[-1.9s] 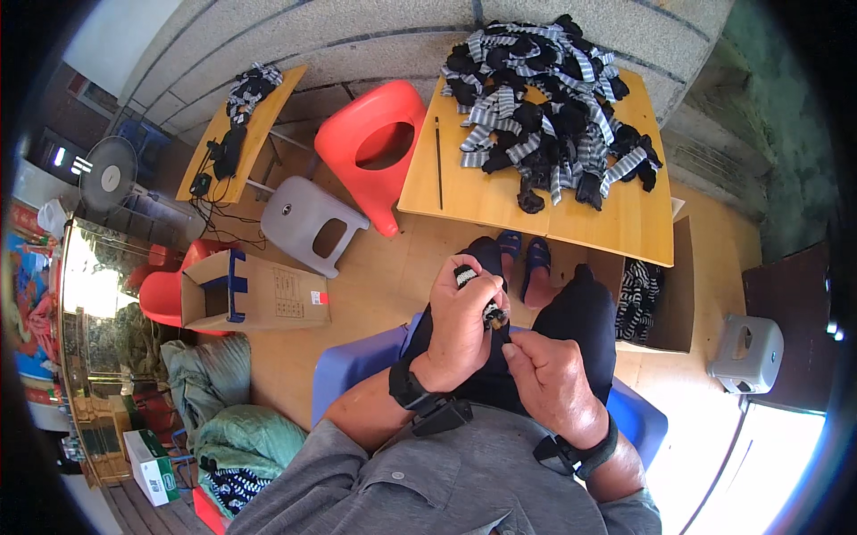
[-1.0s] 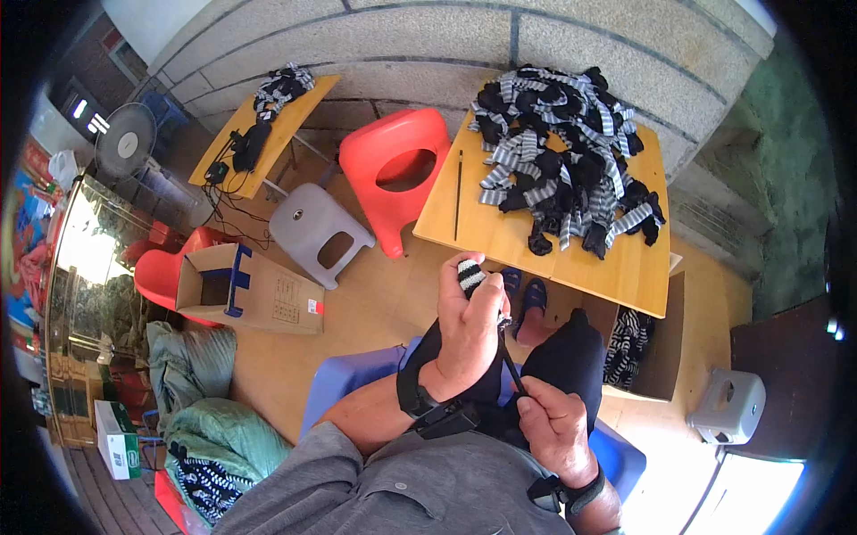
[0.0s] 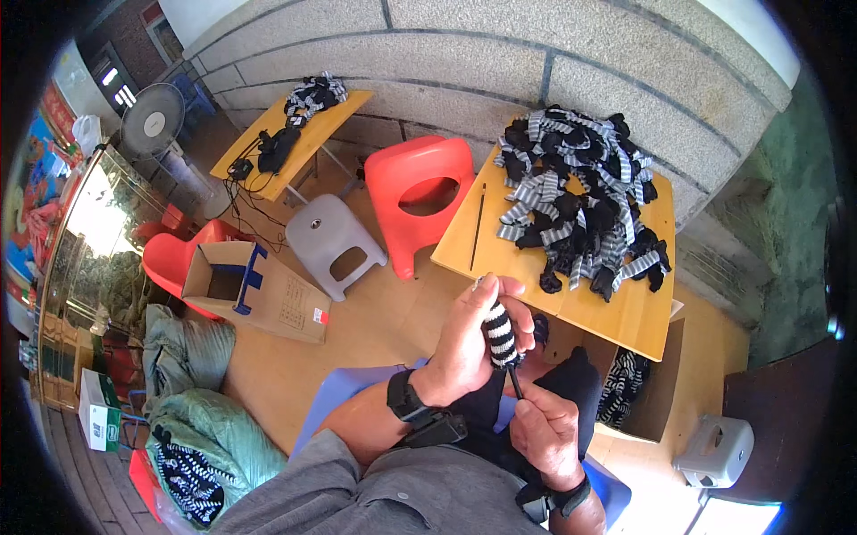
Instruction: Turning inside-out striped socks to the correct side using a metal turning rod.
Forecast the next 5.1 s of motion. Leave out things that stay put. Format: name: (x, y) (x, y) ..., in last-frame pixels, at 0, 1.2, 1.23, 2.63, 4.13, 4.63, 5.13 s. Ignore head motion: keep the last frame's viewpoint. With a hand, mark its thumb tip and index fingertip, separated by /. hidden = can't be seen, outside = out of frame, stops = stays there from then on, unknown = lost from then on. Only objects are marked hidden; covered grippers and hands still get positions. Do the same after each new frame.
black and white striped sock: (499, 333) (474, 300) (474, 301) (468, 284) (466, 300) (463, 296) (458, 290)
dark metal turning rod: (516, 383) (503, 363) (504, 364) (494, 350) (492, 369) stops
left hand: (485, 279)/(512, 287) (456, 244)/(478, 261) (460, 245)/(480, 263) (484, 284)/(487, 298) (424, 254)/(453, 267) (428, 254)/(449, 256) (483, 289)/(466, 261)
right hand: (521, 406)/(506, 390) (523, 410)/(511, 391) (525, 411)/(513, 392) (496, 376)/(493, 363) (503, 406)/(491, 393) (506, 392)/(488, 386) unknown

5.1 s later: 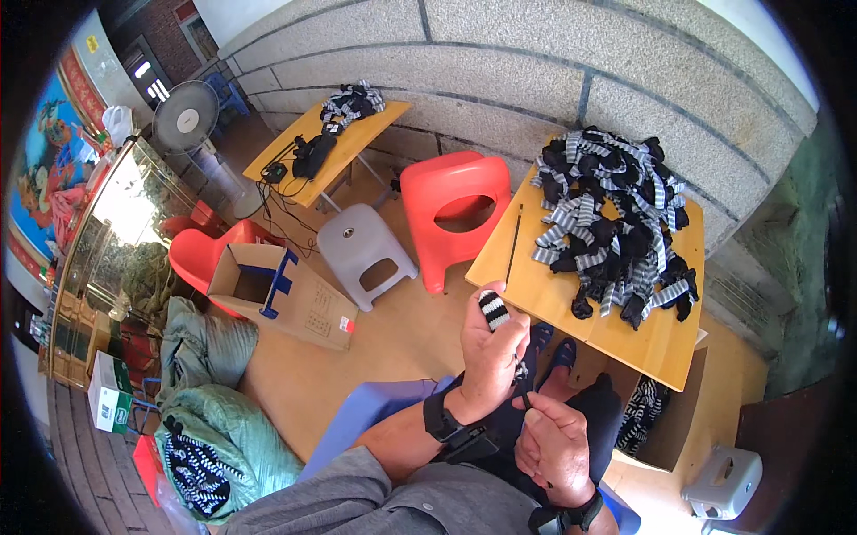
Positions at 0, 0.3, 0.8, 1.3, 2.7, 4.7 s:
black and white striped sock: (497, 316) (503, 316) (510, 368) (509, 392) (509, 374) (515, 385)
dark metal turning rod: (524, 392) (526, 393) (531, 424) (523, 440) (533, 438) (537, 433)
left hand: (522, 316)/(506, 286) (528, 324)/(515, 291) (482, 317)/(528, 311) (509, 338)/(518, 362) (486, 297)/(514, 325) (511, 322)/(519, 341)

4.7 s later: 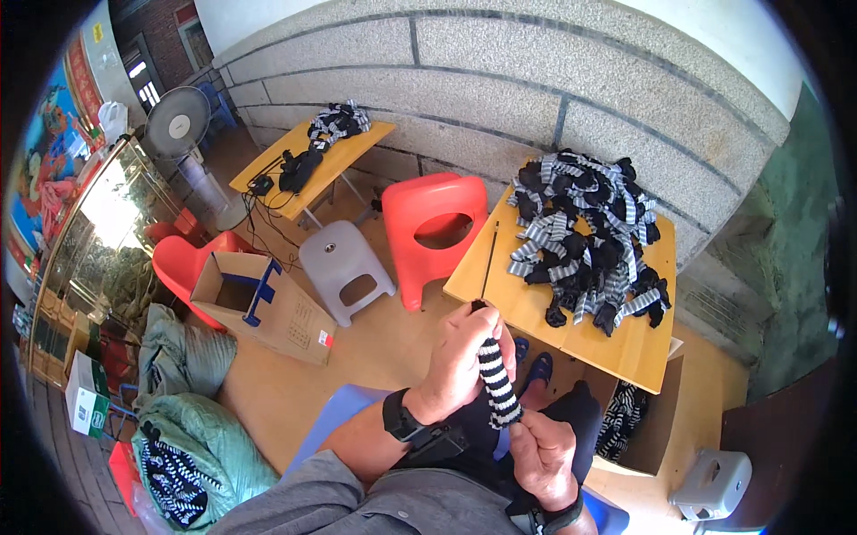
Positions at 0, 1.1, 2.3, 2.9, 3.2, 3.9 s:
black and white striped sock: (493, 370) (499, 332) (480, 338) (506, 345) (507, 327) (502, 330)
dark metal turning rod: (516, 423) (522, 394) (512, 398) hidden hidden (531, 386)
left hand: (486, 312)/(494, 331) (480, 284)/(504, 289) (468, 283)/(477, 303) (503, 302)/(514, 331) (505, 302)/(517, 334) (480, 271)/(506, 281)
right hand: (511, 424)/(514, 439) (521, 403)/(516, 412) (513, 409)/(502, 411) (519, 397)/(515, 420) (523, 379)/(512, 407) (522, 392)/(513, 407)

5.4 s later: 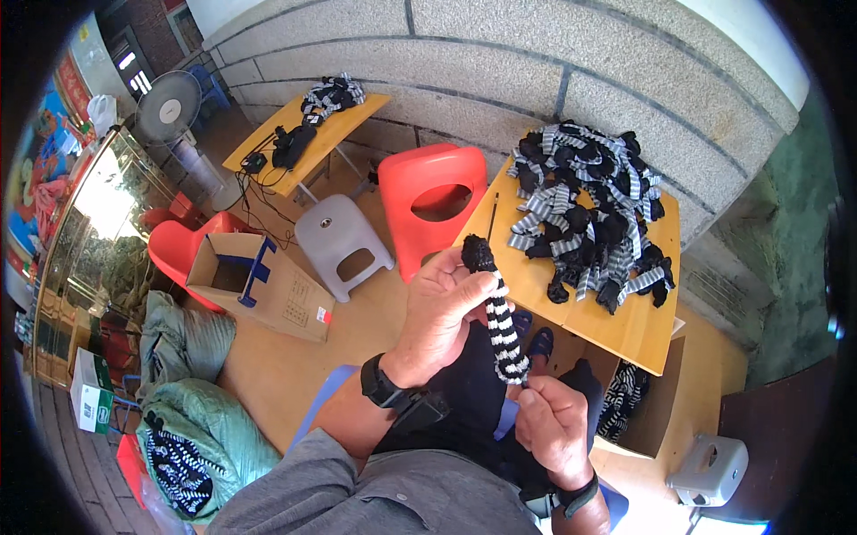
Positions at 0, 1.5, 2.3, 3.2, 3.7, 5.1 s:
black and white striped sock: (498, 314) (473, 319) (473, 319) (487, 334) (483, 324) (502, 303)
dark metal turning rod: (524, 385) (495, 396) (499, 392) (510, 401) (496, 389) hidden
left hand: (489, 275)/(488, 254) (414, 237)/(456, 263) (417, 243)/(458, 260) (441, 257)/(470, 276) (441, 253)/(472, 275) (445, 261)/(477, 249)
right hand: (524, 394)/(515, 405) (500, 412)/(495, 413) (504, 404)/(494, 411) (511, 412)/(498, 420) (496, 399)/(486, 406) (517, 361)/(505, 376)

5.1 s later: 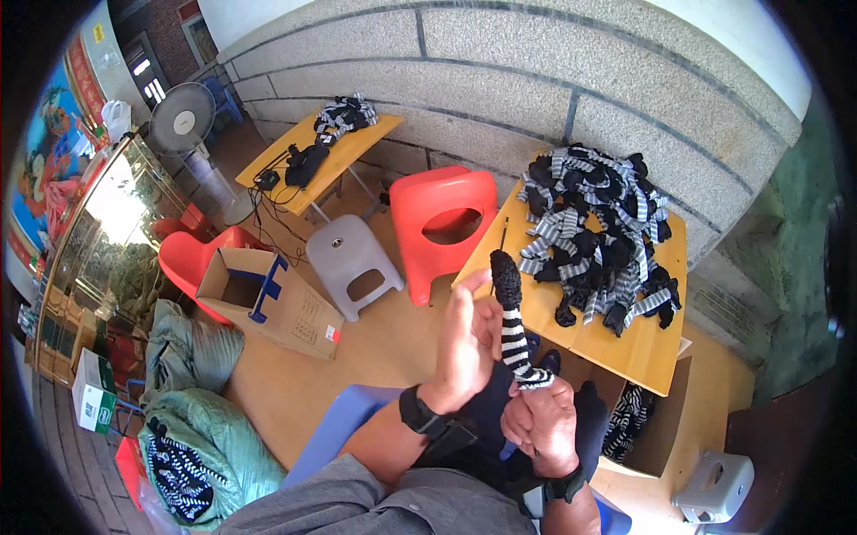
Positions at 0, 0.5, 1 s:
black and white striped sock: (513, 328) (507, 353) (514, 384)
left hand: (459, 287)/(490, 275) (497, 304)/(507, 299) (495, 336)/(506, 295)
right hand: (526, 384)/(513, 398) (527, 414)/(510, 424) (536, 448)/(529, 452)

